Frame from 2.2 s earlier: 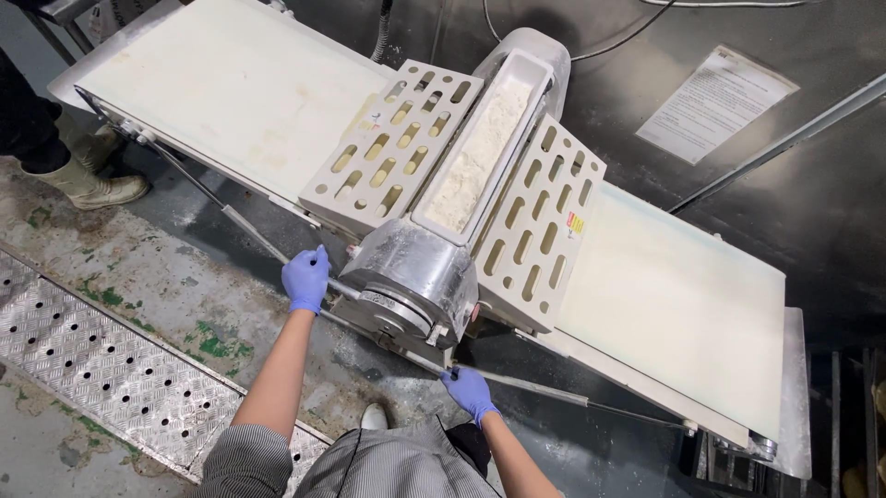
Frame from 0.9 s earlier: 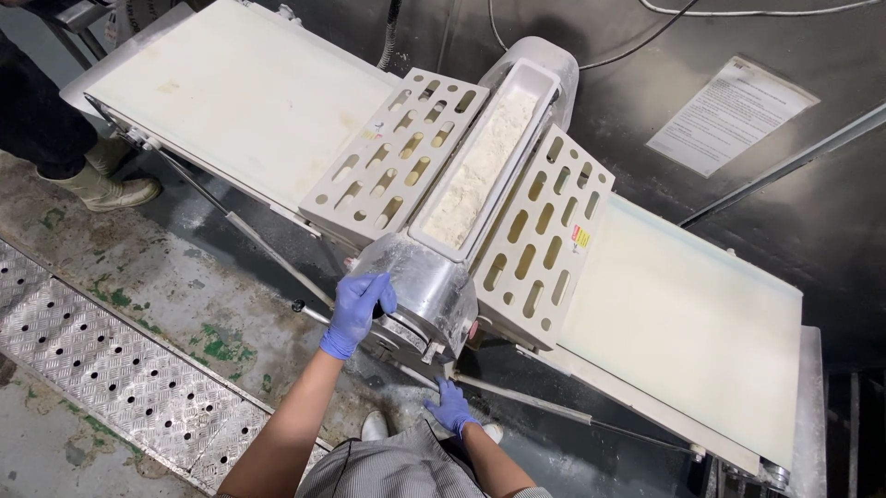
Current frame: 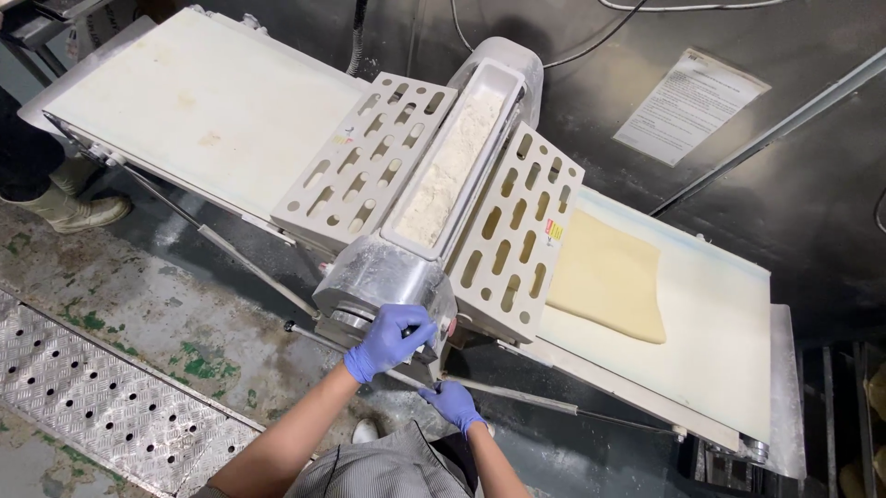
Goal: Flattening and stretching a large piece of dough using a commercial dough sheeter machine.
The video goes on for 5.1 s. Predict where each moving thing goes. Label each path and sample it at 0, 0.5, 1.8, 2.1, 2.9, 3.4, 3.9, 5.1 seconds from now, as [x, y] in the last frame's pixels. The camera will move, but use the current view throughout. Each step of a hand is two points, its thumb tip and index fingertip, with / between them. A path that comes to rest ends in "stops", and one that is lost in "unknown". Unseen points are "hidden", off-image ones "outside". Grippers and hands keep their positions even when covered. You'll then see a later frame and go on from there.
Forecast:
thickness lever with large black knob: [407, 332] [407, 340] [406, 337] [408, 338] [422, 348] stops
left hand: [433, 324]/[422, 338] [407, 353]/[423, 339] [407, 352]/[421, 341] [408, 351]/[422, 340] [423, 358]/[430, 337] [423, 366]/[434, 344] [414, 362]/[434, 343] [414, 362]/[435, 342]
right hand: [419, 394]/[437, 403] [429, 393]/[434, 393] [427, 397]/[435, 392] [426, 397]/[436, 392] [411, 410]/[430, 373] stops

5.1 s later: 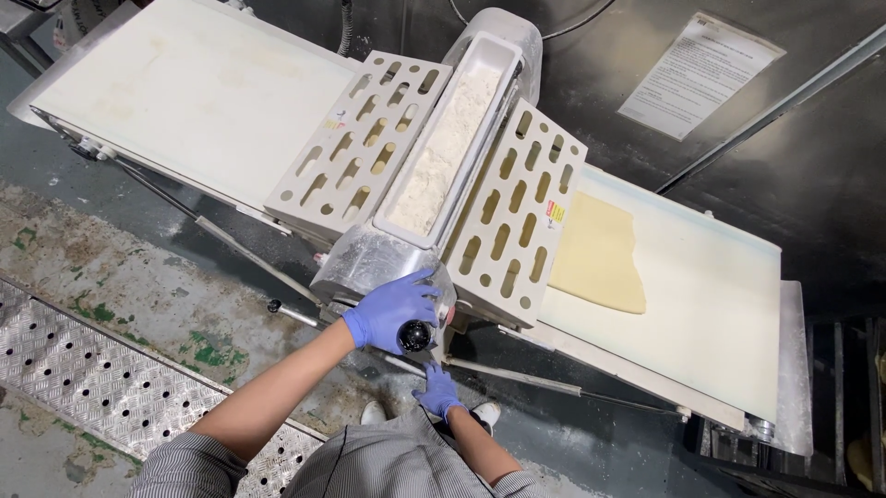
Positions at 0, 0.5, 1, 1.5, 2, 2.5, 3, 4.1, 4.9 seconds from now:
thickness lever with large black knob: [414, 336] [415, 334] [426, 340] [424, 340] [424, 340] [425, 341] [424, 341] [423, 341] [432, 342]
left hand: [410, 347]/[431, 327] [412, 346]/[428, 327] [423, 347]/[422, 330] [422, 354]/[423, 336] [416, 351]/[423, 336] [418, 348]/[422, 336] [419, 347]/[422, 336] [420, 348]/[422, 339] [432, 349]/[429, 334]
right hand: [412, 393]/[426, 360] [412, 392]/[426, 359] [422, 382]/[436, 380] [424, 375]/[432, 376] [427, 375]/[433, 376] [426, 377]/[431, 376] [423, 377]/[431, 373] [424, 376]/[434, 370] [416, 383]/[426, 357]

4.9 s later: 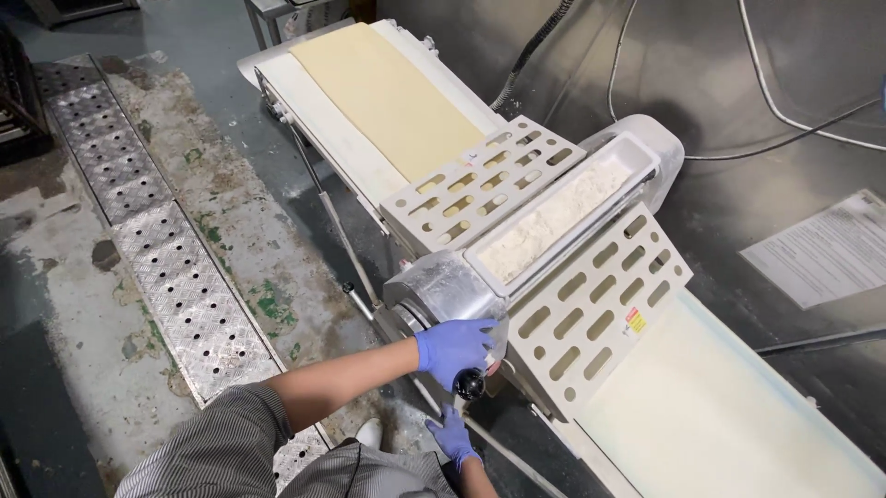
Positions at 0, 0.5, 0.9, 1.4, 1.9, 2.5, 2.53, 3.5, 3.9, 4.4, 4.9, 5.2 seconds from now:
pale yellow dough sheet: [395, 111] [395, 111] [395, 111] [395, 111] [395, 111] [395, 111] [395, 111] [695, 409] [725, 445] [736, 453] [727, 441] [709, 440]
thickness lever with large black knob: [469, 383] [484, 387] [494, 393] stops
metal direction bar with two small black knobs: [401, 357] [414, 375] [414, 375] [414, 375] [414, 375] [414, 375] [414, 375] [414, 375] [411, 391] [410, 383] [435, 401] [435, 401]
left hand: [463, 391]/[467, 376] [468, 357]/[470, 339] [643, 447]/[638, 415] [680, 490]/[662, 441] [687, 470]/[660, 421] [724, 491]/[710, 472] [724, 491]/[708, 473] [607, 392]/[582, 366] [439, 402]/[438, 413] [427, 403]/[434, 418] [587, 435]/[582, 430] [580, 372]/[568, 377]
right hand: [427, 421]/[447, 402] [541, 415]/[538, 395] [642, 444]/[651, 417] [679, 479]/[707, 450] [711, 465]/[739, 442] [739, 440]/[759, 423] [740, 438]/[759, 422] [699, 372]/[711, 346] [687, 457]/[713, 436] [718, 485]/[744, 465] [703, 471]/[728, 449] [703, 472]/[730, 451]

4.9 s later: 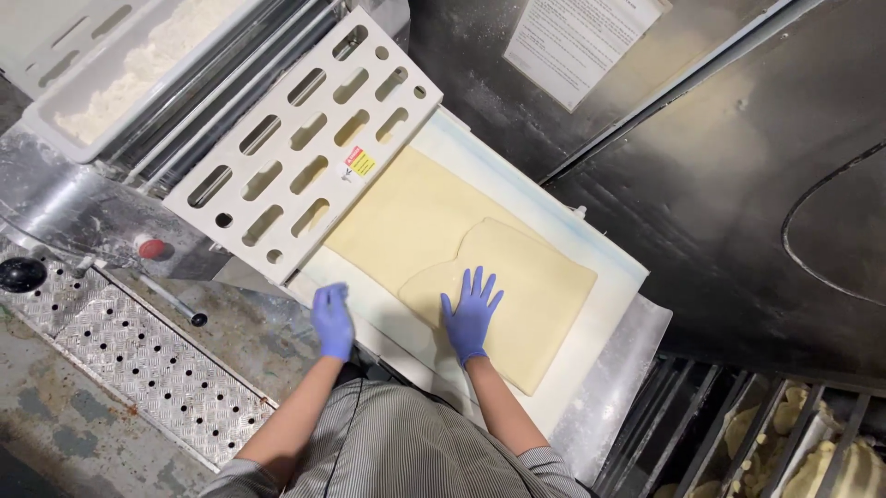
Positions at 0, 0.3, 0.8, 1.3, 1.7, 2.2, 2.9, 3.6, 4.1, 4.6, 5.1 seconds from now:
pale yellow dough sheet: [468, 266] [469, 272] [498, 278] [525, 297] [527, 294] [536, 295] [538, 275] [462, 249] stops
thickness lever with large black knob: [22, 274] [22, 274] [22, 274] [22, 274] [22, 274] [22, 274] [22, 274] [22, 274] [22, 274] [15, 285] [0, 181]
left hand: [329, 291]/[330, 287] [342, 230]/[340, 237] [446, 248]/[440, 247] [539, 278]/[546, 271] [566, 292]/[565, 269] [579, 296]/[615, 279] [573, 227]/[579, 208] [395, 291]/[392, 259] [410, 285]/[406, 247] [96, 282]/[64, 260] [6, 141]/[4, 150]
right hand: [442, 298]/[469, 273] [439, 300]/[468, 275] [470, 291]/[478, 271] [501, 347]/[505, 332] [521, 324]/[516, 343] [564, 342]/[591, 352] [552, 311]/[573, 303] [454, 328]/[468, 304] [460, 226]/[476, 203] [413, 216]/[442, 190] [173, 47]/[163, 32]

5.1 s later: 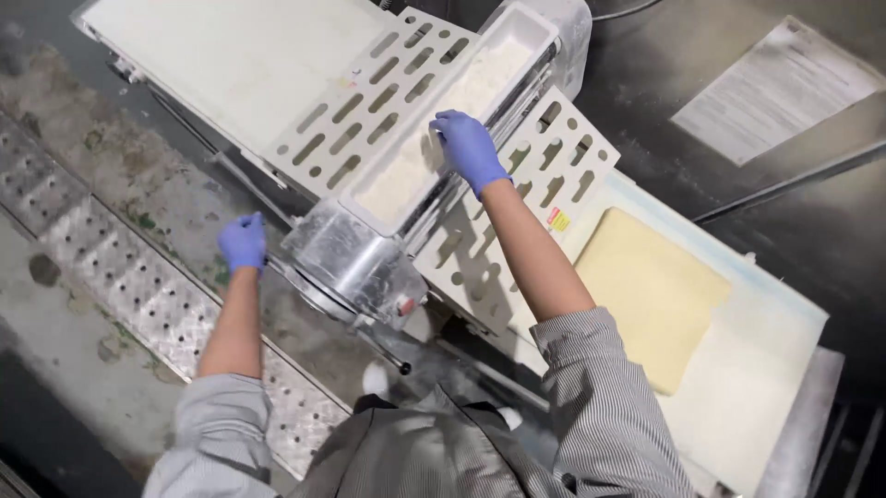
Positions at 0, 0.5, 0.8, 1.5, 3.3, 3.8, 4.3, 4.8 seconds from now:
thickness lever with large black knob: [252, 249] [254, 252] [254, 249] [246, 249] [235, 244] [247, 249] [253, 255] [253, 255]
metal direction bar with two small black knobs: [360, 329] [360, 329] [360, 329] [360, 329] [360, 329] [360, 329] [342, 334] [340, 333]
left hand: [258, 215]/[251, 222] [253, 217]/[255, 225] [252, 216]/[253, 226] [252, 219]/[250, 229] [240, 230]/[250, 232] [273, 268]/[273, 253] [320, 332]/[321, 289] [319, 340]/[313, 288]
right hand: [442, 135]/[434, 123] [335, 167]/[348, 140] [439, 68]/[461, 36] [580, 120]/[587, 107] [611, 281]/[646, 268] [535, 317]/[541, 306] [517, 333]/[511, 327] [524, 337]/[523, 333]

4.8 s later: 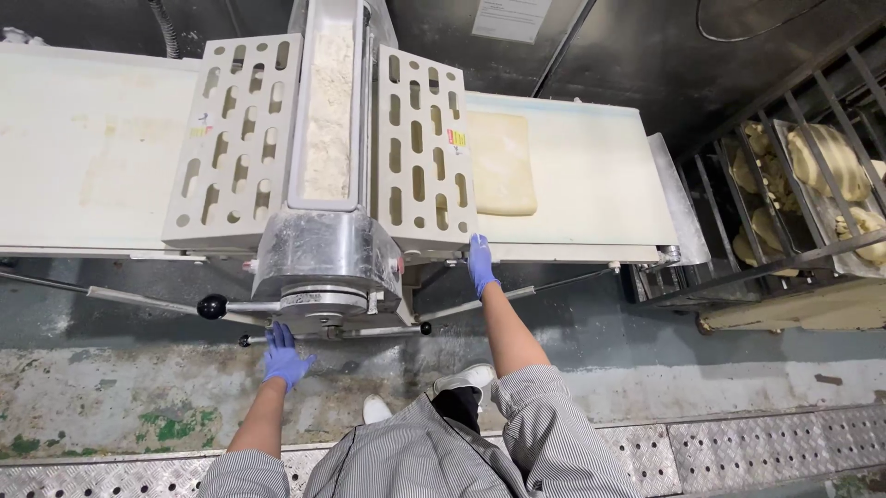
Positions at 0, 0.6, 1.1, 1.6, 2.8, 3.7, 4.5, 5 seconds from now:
thickness lever with large black knob: [213, 307] [213, 307] [208, 300] [216, 283] [273, 272] [327, 270] stops
metal direction bar with two small black knobs: [335, 333] [335, 333] [325, 326] [321, 326] [318, 325] [332, 325] stops
left hand: [319, 355]/[282, 318] [319, 354]/[281, 319] [163, 290]/[194, 278] [190, 253]/[208, 277] [266, 241]/[281, 273] [361, 272]/[365, 253] [356, 266]/[368, 256] [357, 265]/[365, 258]
right hand: [474, 232]/[471, 233] [471, 233]/[471, 233] [396, 322]/[407, 327] [391, 348]/[398, 313] [391, 350]/[392, 310] [399, 328]/[407, 322] stops

